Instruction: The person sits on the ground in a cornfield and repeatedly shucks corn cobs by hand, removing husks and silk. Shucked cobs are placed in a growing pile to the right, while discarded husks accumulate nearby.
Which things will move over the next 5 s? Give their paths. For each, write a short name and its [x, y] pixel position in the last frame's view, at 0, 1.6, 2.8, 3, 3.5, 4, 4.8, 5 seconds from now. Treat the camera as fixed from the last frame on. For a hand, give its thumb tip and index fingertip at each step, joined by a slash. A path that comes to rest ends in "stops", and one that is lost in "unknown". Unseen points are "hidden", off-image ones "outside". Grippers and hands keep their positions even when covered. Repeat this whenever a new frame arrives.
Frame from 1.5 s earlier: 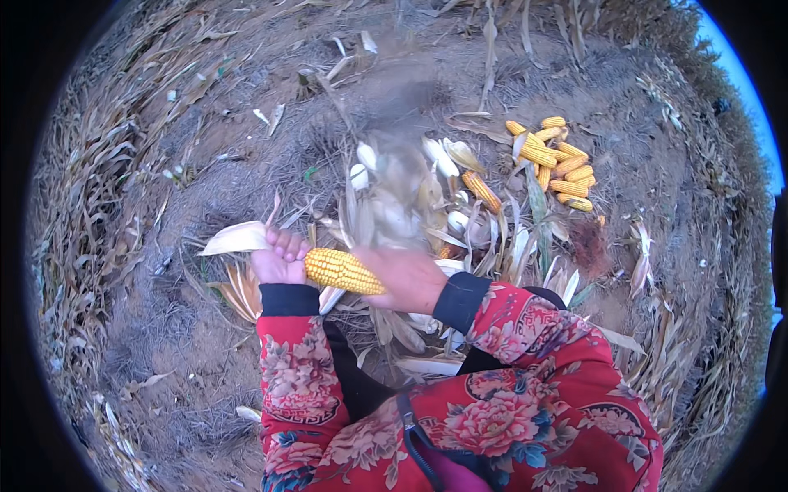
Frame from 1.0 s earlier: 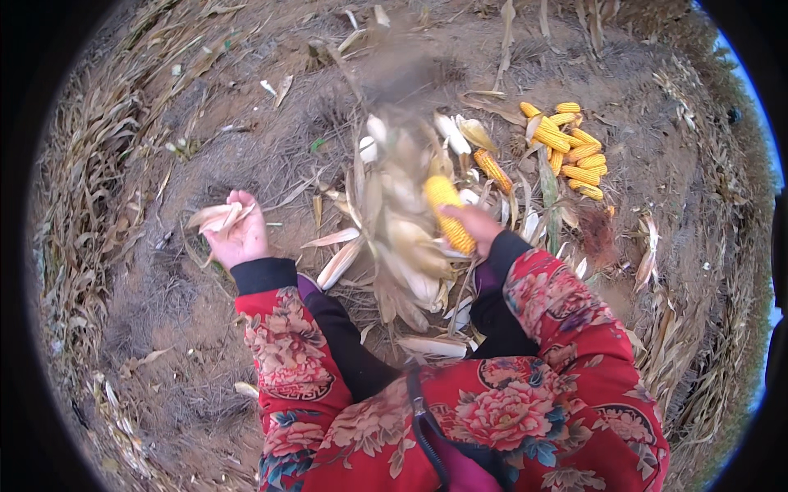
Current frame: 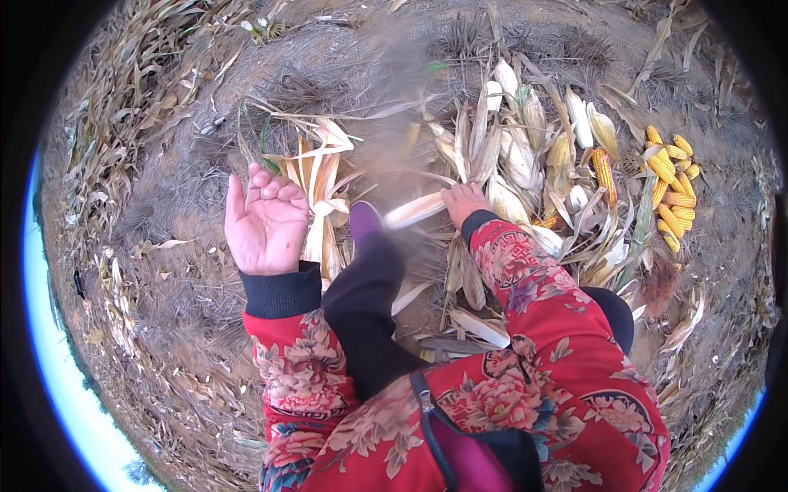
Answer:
slender orange ear of corn: [416, 210] [596, 186] [681, 225] [674, 214] [648, 188] [577, 142] [426, 114] [421, 118]
pinkish-white corn husk: hidden hidden hidden hidden hidden [563, 166] [556, 157] [550, 154]
left hand: [231, 178]/[251, 169] [531, 206]/[521, 152] [583, 220]/[568, 165] [581, 210]/[560, 152] [572, 189]/[546, 132] [495, 108]/[513, 116] [325, 91]/[351, 82] [328, 94]/[357, 88]
right hand: [449, 201]/[445, 194] [630, 208]/[612, 209] [639, 171]/[625, 151] [629, 160]/[615, 138] [606, 155]/[597, 143] [591, 175]/[579, 154] [599, 187]/[615, 159] [586, 189]/[595, 171]

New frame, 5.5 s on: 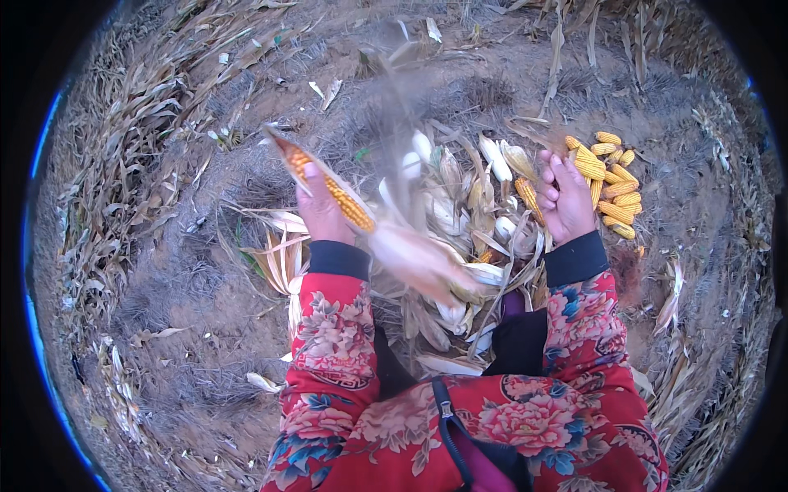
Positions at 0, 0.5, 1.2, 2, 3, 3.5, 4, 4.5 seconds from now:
slender orange ear of corn: [326, 184] [450, 230] [452, 242] [362, 199] [309, 194] [325, 196] [456, 235] [434, 225]
pinkish-white corn husk: [421, 262] [414, 325] [409, 327] [470, 188] [417, 192] [429, 210] [372, 149] [365, 147]
tuft of brown corn silk: hidden hidden hidden [493, 183] [579, 179] [657, 277] hidden hidden
left hand: [308, 174]/[327, 170] [467, 231]/[452, 212] [467, 262]/[465, 217] [309, 182]/[349, 177] [258, 184]/[283, 174] [281, 175]/[301, 173] [478, 254]/[475, 216] [375, 163]/[392, 156]
right hand: [550, 157]/[537, 155] [474, 185]/[466, 199] [480, 182]/[468, 197] [533, 164]/[523, 172] [613, 183]/[608, 174] [673, 264]/[674, 263] [477, 207]/[446, 222] [439, 256]/[452, 209]

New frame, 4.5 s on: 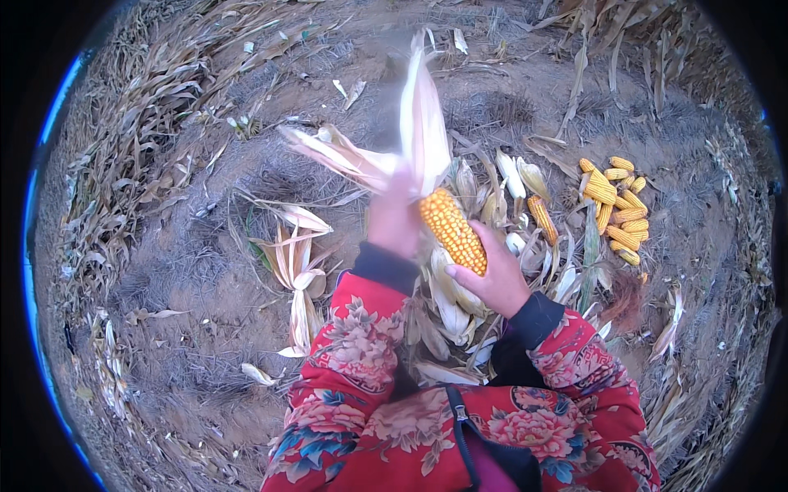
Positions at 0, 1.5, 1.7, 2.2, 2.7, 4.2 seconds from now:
slender orange ear of corn: [454, 234] [441, 276] [522, 249] hidden hidden hidden
pinkish-white corn husk: [396, 150] [295, 218] stops
short plump orange ear of corn: hidden hidden hidden [486, 286] [480, 283] [487, 223]
left hand: [404, 167]/[420, 161] [288, 172]/[304, 170] [305, 170]/[312, 171] [303, 172]/[311, 174] [296, 181]/[303, 185] [488, 264]/[478, 222]
right hand: [456, 265]/[473, 221] [431, 286]/[437, 286] [517, 243]/[515, 252] [548, 232]/[547, 228] [486, 291]/[484, 280] [501, 219]/[491, 210]

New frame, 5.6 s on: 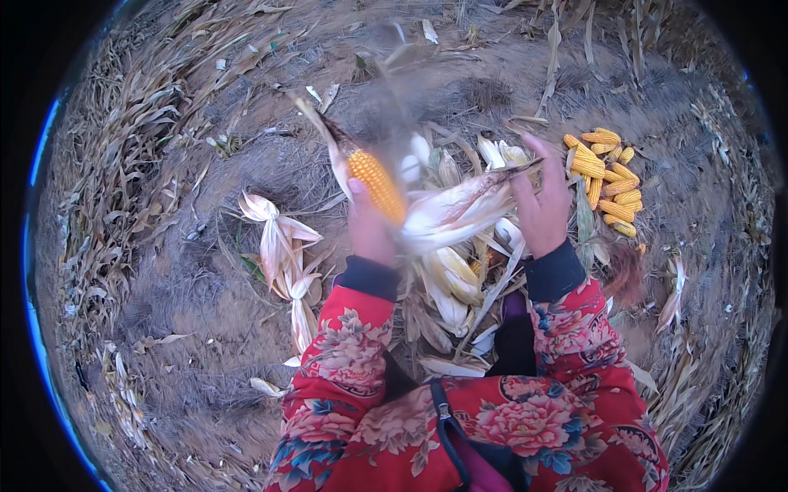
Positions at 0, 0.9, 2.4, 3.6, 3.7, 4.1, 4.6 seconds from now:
short plump orange ear of corn: [376, 186] [457, 212] [411, 191] [263, 212] [268, 207] [375, 210] [534, 227]
white corn husk with splayed leaves: [456, 212] [476, 250] [441, 239] [453, 197] [490, 153] [306, 206] [306, 206]
left hand: [350, 178]/[382, 173] [426, 204]/[439, 190] [431, 198]/[424, 174] [253, 189]/[255, 190] [245, 190]/[259, 184] [361, 189]/[365, 181] [316, 178]/[327, 200]
right hand: [514, 174]/[524, 143] [496, 174]/[477, 176] [439, 225]/[447, 172] [505, 175]/[516, 167] [531, 157]/[537, 153] [385, 234]/[381, 210] [530, 217]/[532, 232]

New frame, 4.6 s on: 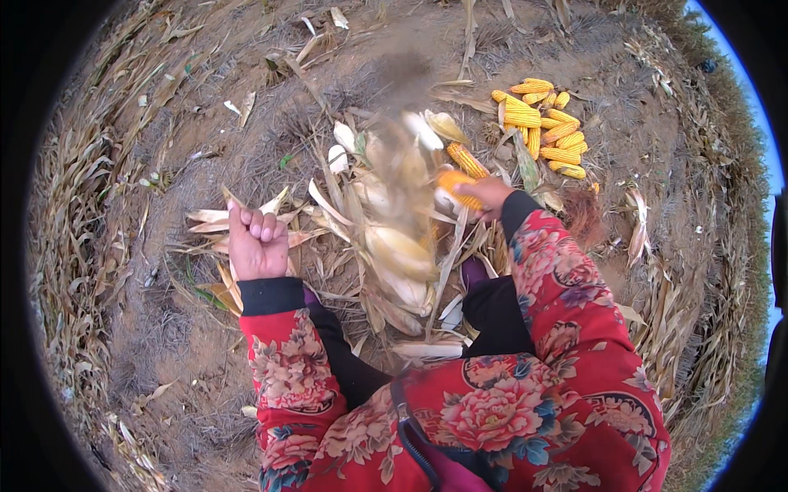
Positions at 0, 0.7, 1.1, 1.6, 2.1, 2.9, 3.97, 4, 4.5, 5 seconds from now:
large yellow ear of corn: [400, 251] [400, 251] [399, 252] [360, 237] [269, 242] [369, 189] [361, 194] [361, 195] [325, 200] [267, 215]
left hand: [229, 201]/[244, 220] [244, 214]/[247, 208] [246, 214]/[251, 210] [279, 206]/[288, 203] [281, 188]/[320, 174] [398, 231]/[358, 173] [392, 226]/[350, 190] [392, 225]/[349, 188] [363, 191]/[327, 176] [259, 185]/[272, 180]
right hand: [460, 181]/[467, 196] [416, 266]/[423, 245] [428, 262]/[433, 257] [390, 203]/[394, 210] [405, 323]/[403, 316] [373, 174]/[369, 154] [395, 178]/[384, 162] [395, 176]/[382, 161] [378, 177]/[368, 155] [405, 167]/[392, 150]

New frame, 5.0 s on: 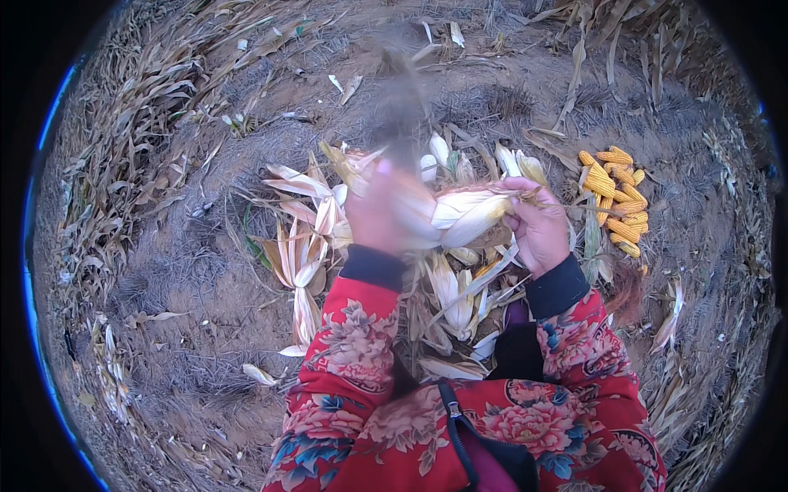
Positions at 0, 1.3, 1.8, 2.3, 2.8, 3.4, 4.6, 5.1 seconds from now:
large yellow ear of corn: [396, 194] [395, 192] [410, 232] [422, 252] [405, 222] [419, 220] [452, 235] [472, 221]
large cream corn husk: [468, 214] [433, 233] [430, 247] [442, 263] [453, 222] [463, 185] [214, 208] [228, 241]
left hand: [384, 164]/[394, 165] [369, 168]/[374, 164] [390, 187]/[416, 192] [424, 196]/[451, 215] [355, 172]/[390, 165] [369, 178]/[404, 165] [429, 185]/[460, 198] [452, 196]/[477, 201]
right hand: [515, 199]/[509, 181] [432, 264]/[452, 239] [440, 287]/[455, 275] [446, 319]/[449, 309] [470, 268]/[484, 244] [497, 236]/[504, 203] [482, 206]/[482, 185] [485, 185]/[481, 170]

